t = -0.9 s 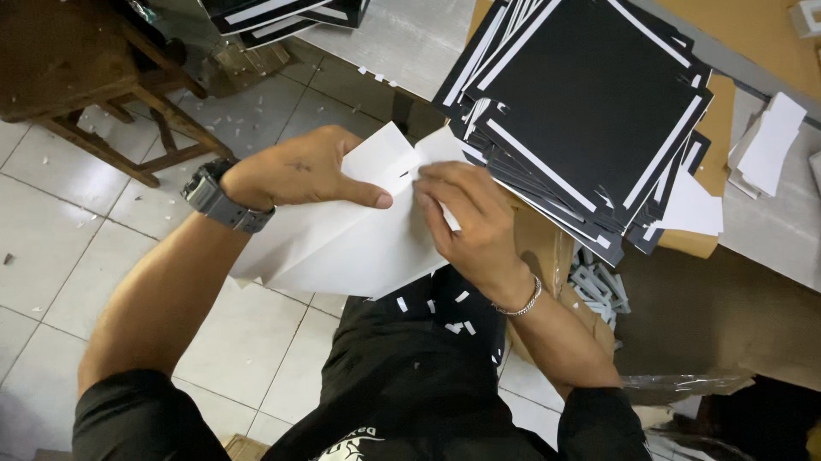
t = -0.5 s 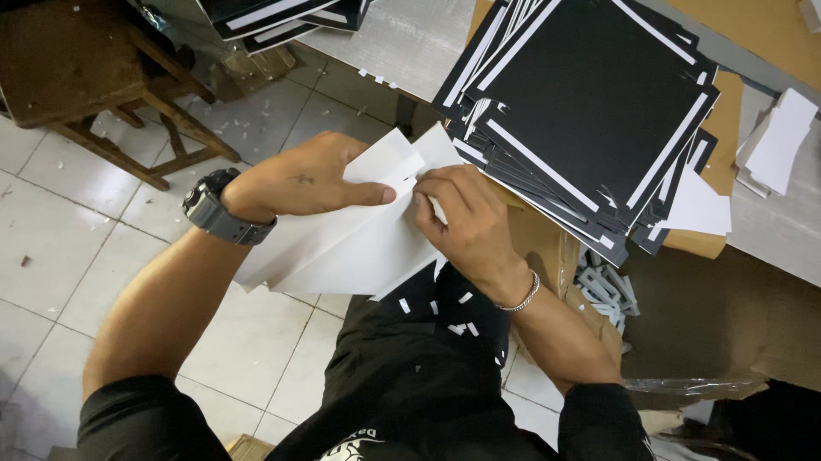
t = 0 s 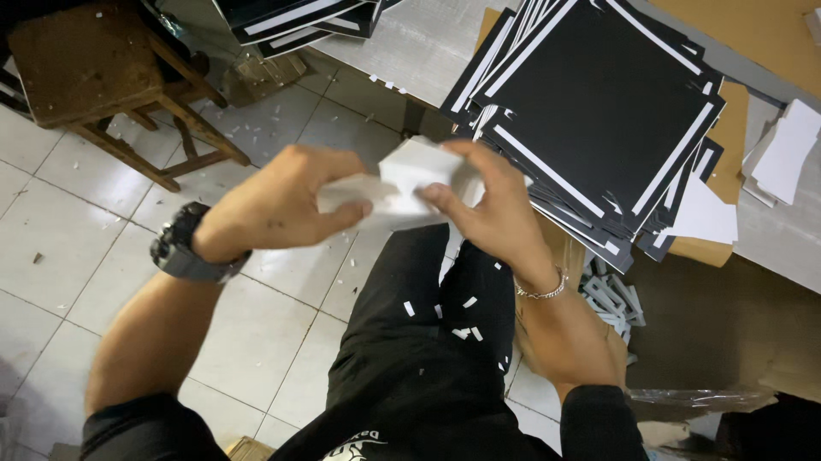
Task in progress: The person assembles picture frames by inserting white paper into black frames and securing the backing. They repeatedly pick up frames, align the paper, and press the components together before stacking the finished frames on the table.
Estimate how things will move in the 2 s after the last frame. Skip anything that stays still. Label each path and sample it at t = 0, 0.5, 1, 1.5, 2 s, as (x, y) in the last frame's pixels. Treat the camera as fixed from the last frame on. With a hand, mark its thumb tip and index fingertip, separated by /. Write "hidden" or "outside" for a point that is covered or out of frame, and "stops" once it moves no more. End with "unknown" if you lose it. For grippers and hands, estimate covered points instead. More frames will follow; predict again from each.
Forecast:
black and white cardboard sheet: (404, 192) (426, 215) (423, 217) (424, 224) (418, 222)
left hand: (366, 209)/(369, 203) (370, 244)/(363, 231) (373, 262)/(361, 247) (373, 264)/(367, 250) (365, 246)/(360, 237)
right hand: (429, 184)/(447, 155) (405, 219)/(440, 200) (403, 230)/(436, 210) (398, 235)/(434, 228) (388, 223)/(425, 214)

